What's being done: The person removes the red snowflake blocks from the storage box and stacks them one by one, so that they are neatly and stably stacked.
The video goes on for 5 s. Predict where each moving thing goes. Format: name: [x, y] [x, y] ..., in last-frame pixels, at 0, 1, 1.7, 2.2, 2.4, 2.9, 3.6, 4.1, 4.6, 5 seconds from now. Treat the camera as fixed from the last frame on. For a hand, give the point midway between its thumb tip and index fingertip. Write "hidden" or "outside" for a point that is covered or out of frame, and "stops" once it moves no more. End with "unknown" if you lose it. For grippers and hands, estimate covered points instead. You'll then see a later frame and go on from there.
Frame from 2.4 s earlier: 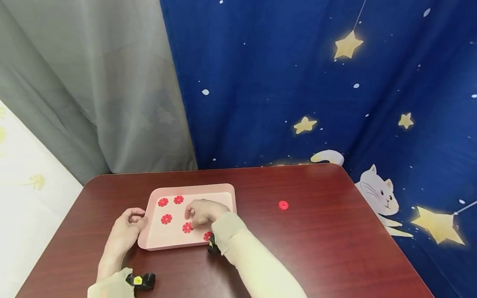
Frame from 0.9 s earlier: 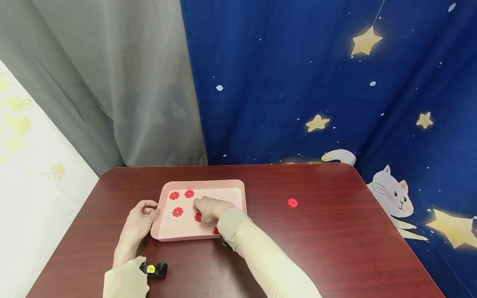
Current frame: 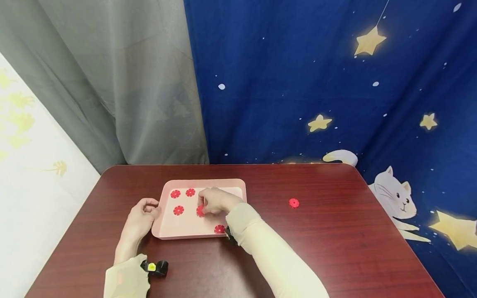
red snowflake block: [200, 211] [269, 186] [296, 201] stops
right hand: [198, 210] [267, 187] [294, 203] [294, 203] [294, 203] [296, 200] [271, 185] [202, 185] [182, 191] [187, 195]

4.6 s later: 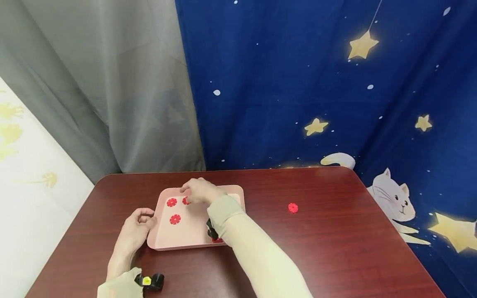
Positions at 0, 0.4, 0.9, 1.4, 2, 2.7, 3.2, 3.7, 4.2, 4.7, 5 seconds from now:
red snowflake block: [186, 200] [187, 200] [188, 206] [188, 209] [194, 202] [249, 193] [281, 196] [294, 202] [293, 206] stops
right hand: [178, 198] [184, 202] [185, 208] [186, 213] [190, 203] [245, 193] [279, 196] [292, 203] stops

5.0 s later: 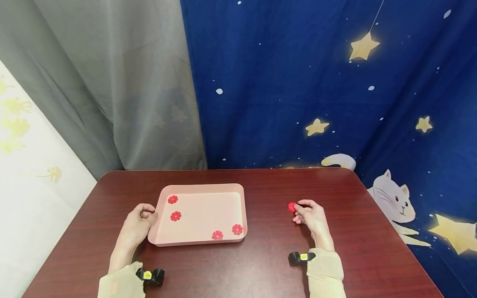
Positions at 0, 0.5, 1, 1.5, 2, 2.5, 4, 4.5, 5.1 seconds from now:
red snowflake block: [172, 199] [172, 199] [172, 199] [172, 199] [172, 199] [171, 204] [215, 185] [264, 194] [297, 200]
right hand: [293, 205] [292, 196] [231, 165] [181, 188] [170, 202] [168, 206] [212, 187] [262, 196] [296, 203]

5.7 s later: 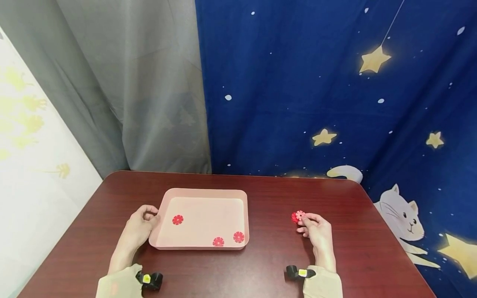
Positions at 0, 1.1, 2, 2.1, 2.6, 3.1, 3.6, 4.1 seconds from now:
right hand: [300, 217] [298, 213] [261, 204] [252, 204] [196, 212] [180, 206] [175, 221] [170, 222]

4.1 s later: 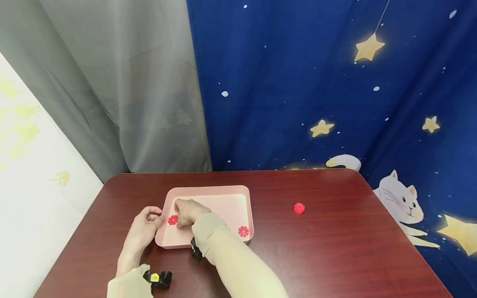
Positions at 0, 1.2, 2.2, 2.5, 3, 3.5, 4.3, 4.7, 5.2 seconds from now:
red snowflake block: [173, 220] [173, 222] [185, 204] [208, 199] [266, 198] [303, 199] [301, 206] stops
right hand: [174, 221] [171, 226] [184, 207] [207, 202] [264, 202] [301, 205] [301, 210] stops

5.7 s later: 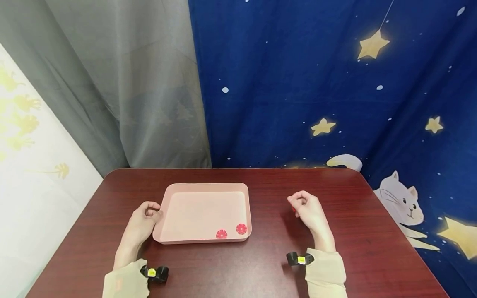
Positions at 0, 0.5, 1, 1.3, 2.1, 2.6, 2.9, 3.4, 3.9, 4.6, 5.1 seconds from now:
red snowflake block: [221, 234] [221, 234] [221, 234] [221, 234] [221, 231] [220, 206] [230, 191] [262, 182] [293, 190] [302, 197] [302, 203]
right hand: [286, 201] [243, 210] [217, 229] [216, 234] [219, 232] [216, 208] [225, 193] [258, 184] [290, 192] [299, 199] [299, 203]

